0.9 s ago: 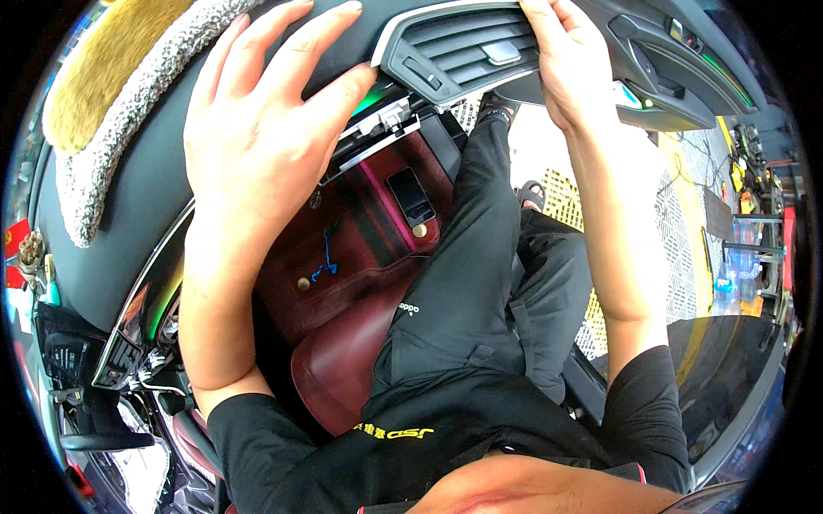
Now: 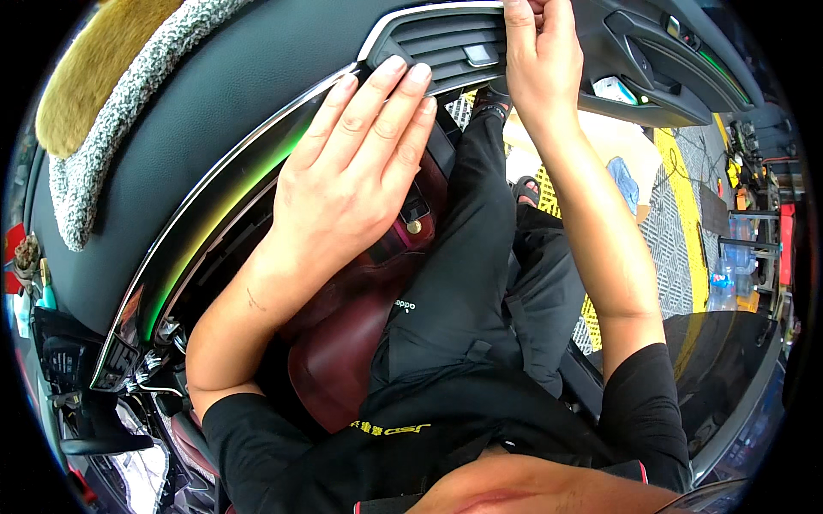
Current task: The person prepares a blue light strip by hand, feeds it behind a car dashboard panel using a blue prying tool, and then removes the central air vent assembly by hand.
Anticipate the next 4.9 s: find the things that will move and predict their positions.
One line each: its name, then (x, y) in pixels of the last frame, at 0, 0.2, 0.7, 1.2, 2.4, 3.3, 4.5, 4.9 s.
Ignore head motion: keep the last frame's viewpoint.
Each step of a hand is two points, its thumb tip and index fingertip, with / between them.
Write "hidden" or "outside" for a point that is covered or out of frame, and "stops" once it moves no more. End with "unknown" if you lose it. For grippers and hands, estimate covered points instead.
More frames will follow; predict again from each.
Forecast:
black air vent assembly with silver trim: (444, 49) (445, 45) (448, 50) (450, 49) (446, 54) (449, 55) (508, 28) (497, 34)
left hand: (375, 131)/(408, 93) (378, 126)/(410, 92) (335, 71)/(376, 29) (347, 90)/(374, 47) (365, 92)/(402, 28) (319, 25)/outside (377, 43)/outside (401, 50)/outside
right hand: outside outside outside (534, 1)/outside outside outside/(496, 5) outside outside

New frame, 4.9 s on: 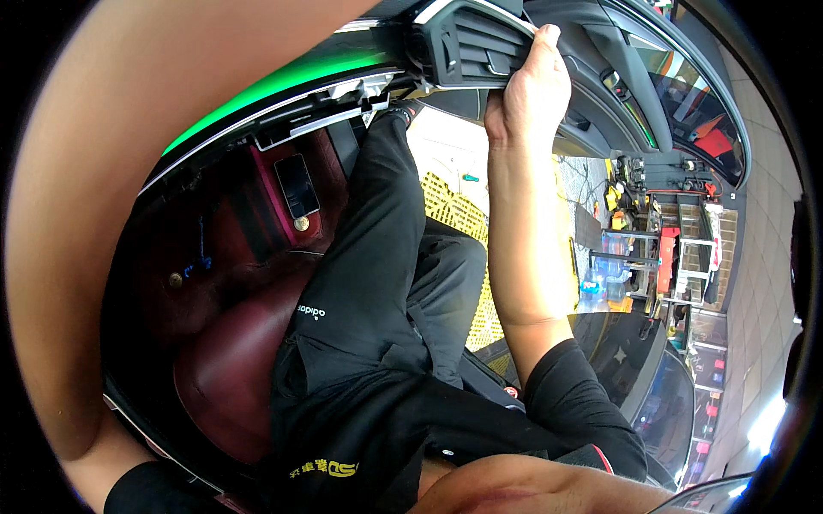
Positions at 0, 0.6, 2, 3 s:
black air vent assembly with silver trim: (478, 48) (539, 130) (395, 262) hidden
blue prying tool: (202, 243) (202, 243) (202, 243) (230, 250)
left hand: (504, 40)/outside (389, 144)/(456, 65) (392, 294)/(401, 229) (230, 261)/(222, 244)
right hand: (558, 34)/(522, 29) (594, 108)/(556, 91) (439, 234)/(426, 225) (454, 333)/(453, 329)

